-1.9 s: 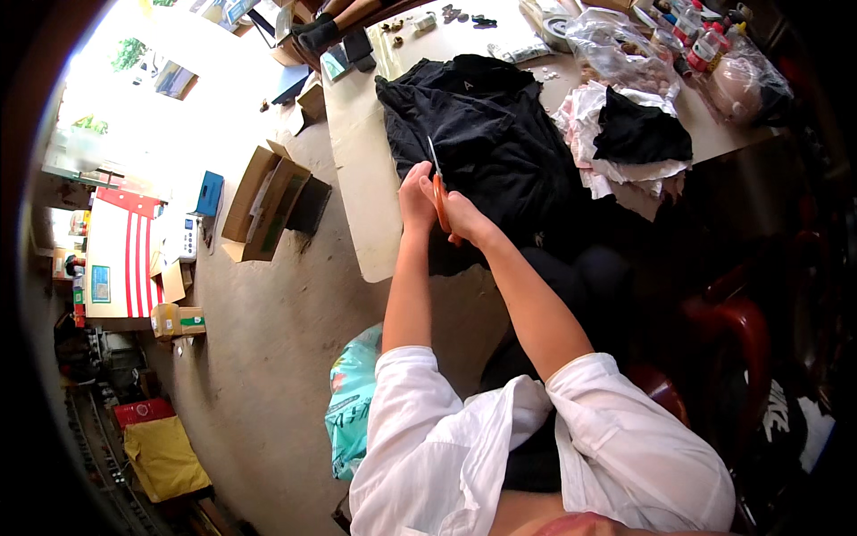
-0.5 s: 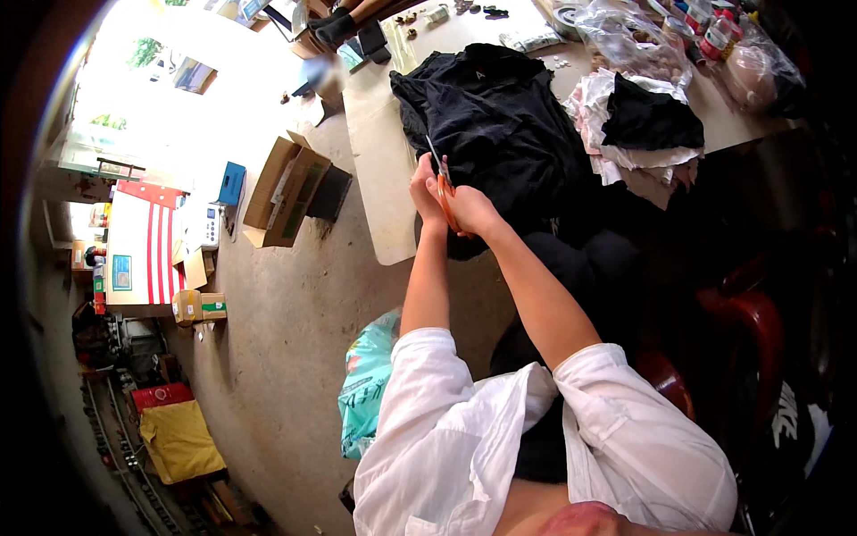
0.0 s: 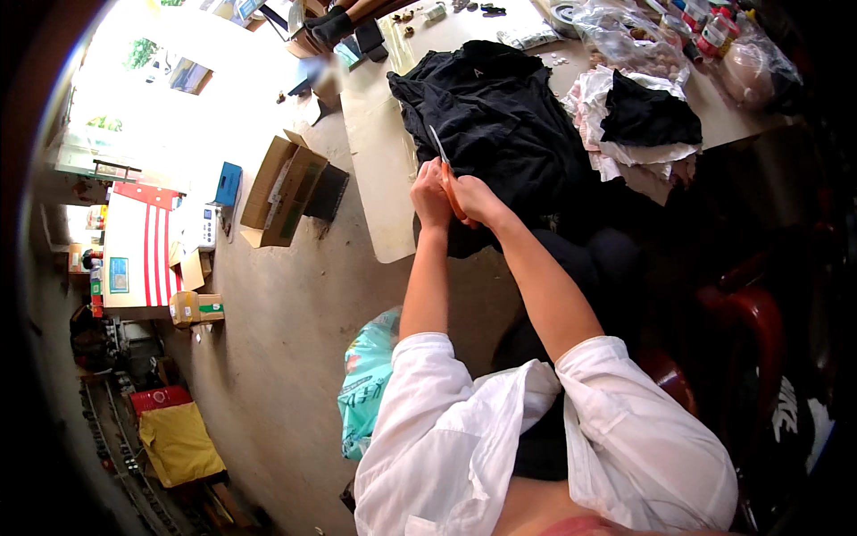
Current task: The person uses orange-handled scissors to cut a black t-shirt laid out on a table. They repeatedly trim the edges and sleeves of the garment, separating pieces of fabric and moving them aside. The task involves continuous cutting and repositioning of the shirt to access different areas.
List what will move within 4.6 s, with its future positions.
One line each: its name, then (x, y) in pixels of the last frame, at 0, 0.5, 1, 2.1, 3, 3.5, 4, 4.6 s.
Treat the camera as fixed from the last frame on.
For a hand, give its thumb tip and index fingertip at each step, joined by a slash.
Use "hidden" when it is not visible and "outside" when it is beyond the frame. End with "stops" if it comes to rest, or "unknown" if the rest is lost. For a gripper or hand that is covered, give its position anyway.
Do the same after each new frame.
orange-handled scissors: (447, 174) (449, 179) (451, 179) (433, 186) (445, 179) stops
left hand: (444, 168)/(442, 160) (442, 187)/(443, 182) (432, 200)/(428, 191) (432, 177)/(427, 166) (435, 167)/(431, 167) (431, 180)/(430, 181) (429, 152)/(426, 148) (435, 173)/(435, 173)
right hand: (436, 168)/(450, 208) (433, 166)/(449, 199) (441, 166)/(451, 195) (413, 192)/(440, 213) (423, 175)/(446, 214) (431, 167)/(452, 203) (423, 179)/(453, 200) (425, 175)/(451, 198)

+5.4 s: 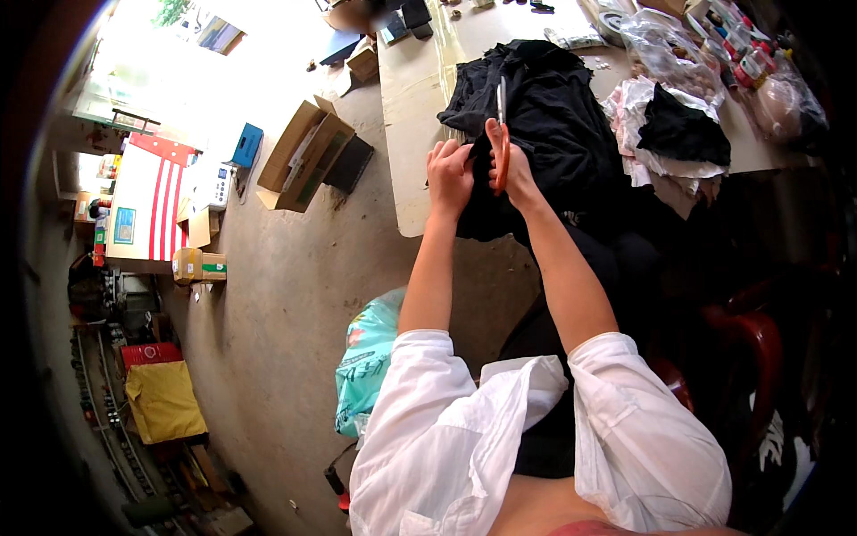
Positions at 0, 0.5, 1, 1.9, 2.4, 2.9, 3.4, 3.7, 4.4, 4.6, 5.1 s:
orange-handled scissors: (502, 138) (505, 138) (497, 146) (471, 210) (475, 200) (463, 204) (467, 209) (472, 196) (494, 168) (505, 154) (531, 154)
black t-shirt: (542, 127) (513, 128) (524, 129) (511, 137) (520, 127) (516, 127) (519, 126) (520, 125) (510, 124) stops
black sleeve piece: hidden hidden hidden hidden hidden hidden hidden hidden (461, 221) (451, 253) (416, 143)
left hand: (468, 159)/(471, 150) (391, 147)/(365, 146) (417, 145)/(423, 133) (445, 214)/(448, 208) (421, 171)/(438, 167) (442, 185)/(449, 190) (440, 180)/(450, 187) (451, 194)/(457, 210) (477, 256)/(473, 245) (448, 267)/(444, 256) (392, 152)/(399, 140)
right hand: (488, 123)/(493, 153) (494, 121)/(494, 154) (487, 131)/(485, 166) (462, 181)/(466, 227) (470, 177)/(468, 218) (462, 174)/(461, 226) (469, 176)/(468, 224) (477, 167)/(463, 216) (503, 137)/(476, 180) (513, 126)/(504, 167) (542, 124)/(523, 157)

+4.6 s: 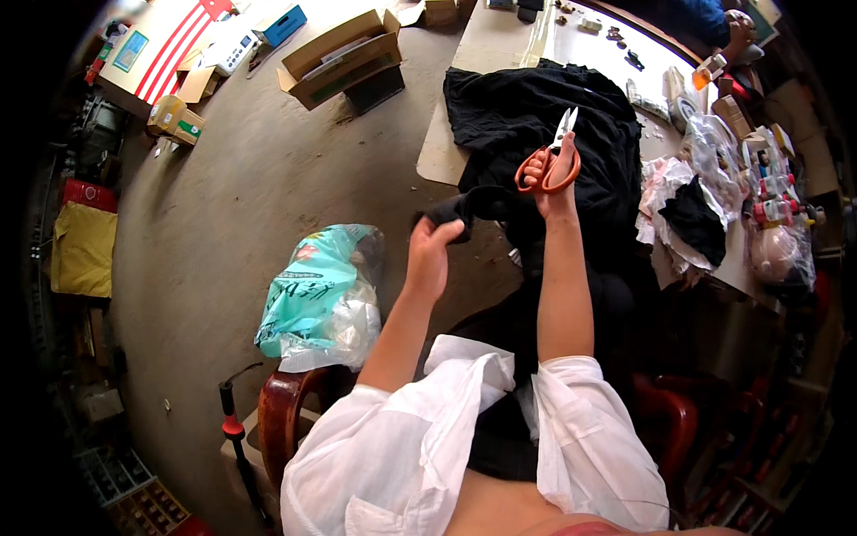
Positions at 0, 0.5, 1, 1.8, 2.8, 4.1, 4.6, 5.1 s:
orange-handled scissors: (554, 154) (576, 166) (567, 163) (560, 162) (526, 187) (529, 185) (532, 179) (527, 174)
black sleeve piece: (469, 210) (495, 98) (474, 139) (479, 135) stops
left hand: (460, 222)/(459, 210) (469, 92)/(480, 86) (497, 153)/(487, 126) (511, 155)/(505, 127) (496, 137)/(496, 135) (509, 132)/(535, 153) (507, 129)/(518, 137) (514, 144)/(518, 164)
right hand: (575, 136)/(547, 164) (600, 149)/(567, 165) (583, 143)/(557, 165) (570, 144)/(544, 167) (553, 163)/(509, 192) (528, 166)/(513, 190) (559, 161)/(509, 191) (548, 154)/(514, 184)

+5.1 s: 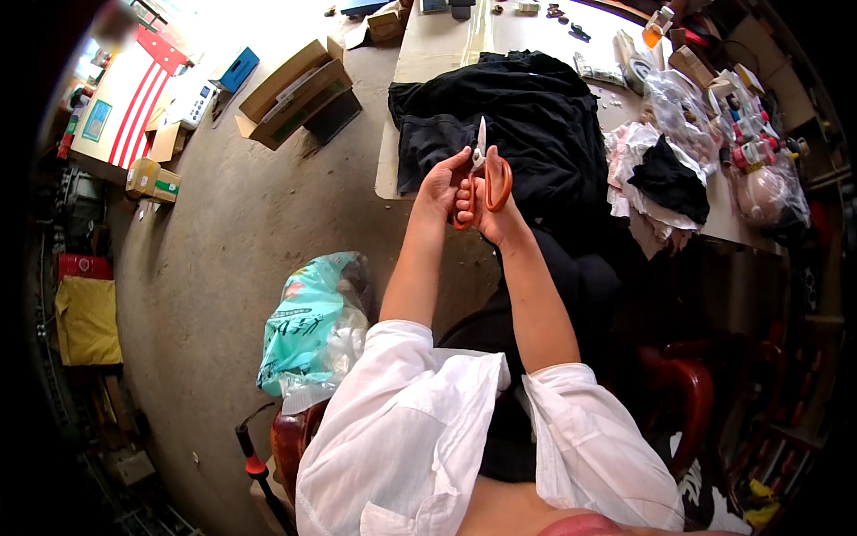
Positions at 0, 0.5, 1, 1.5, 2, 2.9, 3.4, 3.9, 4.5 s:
orange-handled scissors: (482, 174) (485, 174) (493, 174) (483, 180) (483, 181) (492, 173) (491, 171) (528, 168) (499, 163)
black sleeve piece: (434, 147) (437, 147) (439, 149) (437, 153) (439, 152) (441, 152) (440, 150) (437, 155) (618, 99)
left hand: (467, 146)/(474, 165) (467, 145)/(476, 159) (462, 156)/(470, 175) (452, 165)/(456, 179) (458, 163)/(466, 176) (466, 168)/(477, 179) (455, 164)/(471, 173) (453, 177)/(451, 178) (587, 69)/(592, 74)
right hand: (498, 150)/(471, 187) (504, 150)/(475, 184) (521, 149)/(473, 178) (511, 155)/(453, 182) (506, 157)/(463, 187) (508, 152)/(484, 183) (520, 147)/(481, 178) (550, 145)/(523, 167) (514, 142)/(478, 159)

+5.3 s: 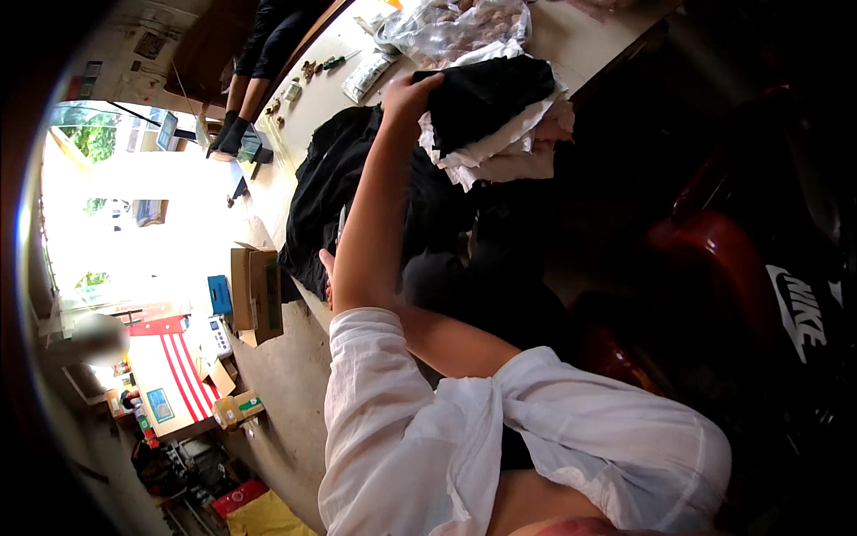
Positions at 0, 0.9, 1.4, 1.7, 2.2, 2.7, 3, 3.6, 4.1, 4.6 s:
orange-handled scissors: (340, 225) (351, 259) (358, 259) (362, 258) (354, 253) (373, 242) (375, 243) (383, 240) (393, 193) (388, 192)
black t-shirt: (351, 181) (351, 181) (351, 181) (351, 181) (373, 187) (359, 207) (363, 196) (362, 210) (366, 201) (365, 203)
left hand: (442, 76)/(441, 78) (504, 79)/(483, 48) (464, 110)/(457, 81) (297, 195)/(293, 195) (300, 237)/(289, 237) (346, 273)/(345, 278) (349, 242)/(328, 233) (327, 285)/(341, 277) (364, 268)/(371, 272) (363, 263)/(368, 263)
right hand: (338, 253)/(330, 269) (340, 249)/(337, 264) (347, 245)/(350, 261) (344, 248)/(353, 264) (338, 244)/(347, 258) (354, 229)/(363, 242) (358, 234)/(368, 245) (365, 224)/(374, 240) (367, 213)/(382, 212) (369, 215)/(385, 207)

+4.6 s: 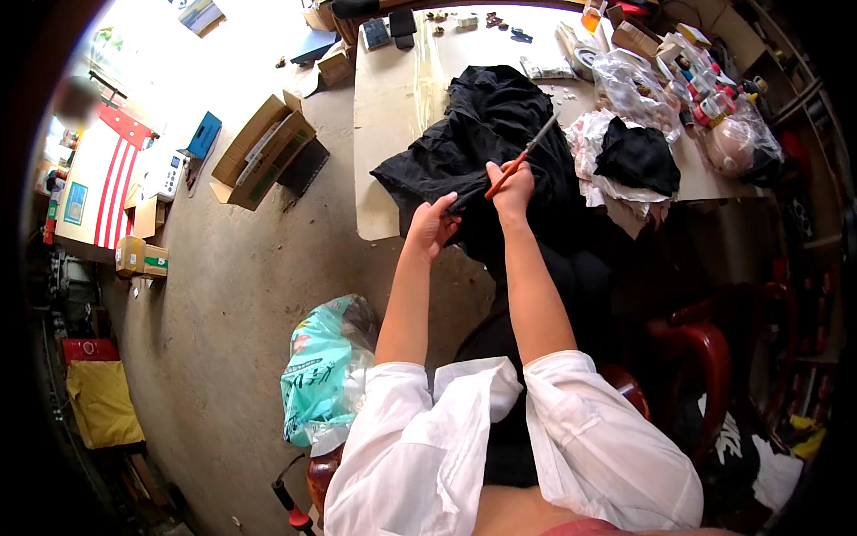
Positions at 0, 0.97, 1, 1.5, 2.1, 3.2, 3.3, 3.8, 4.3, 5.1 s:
orange-handled scissors: (521, 158) (463, 250) (464, 249) (467, 244) (470, 238) (485, 223) (484, 226) (489, 221) (491, 220) (496, 224)
left hand: (453, 194)/(454, 198) (455, 162)/(489, 175) (456, 161)/(489, 175) (455, 162)/(488, 173) (457, 163)/(487, 175) (471, 192)/(496, 199) (469, 193)/(495, 203) (467, 199)/(468, 221) (463, 202)/(464, 221) (437, 223)/(457, 230)
right hand: (489, 162)/(504, 166) (471, 238)/(445, 264) (472, 238)/(444, 265) (470, 235)/(446, 264) (471, 230)/(449, 255) (494, 210)/(472, 233) (492, 210)/(474, 232) (499, 212)/(465, 237) (499, 214)/(466, 237) (515, 209)/(471, 231)

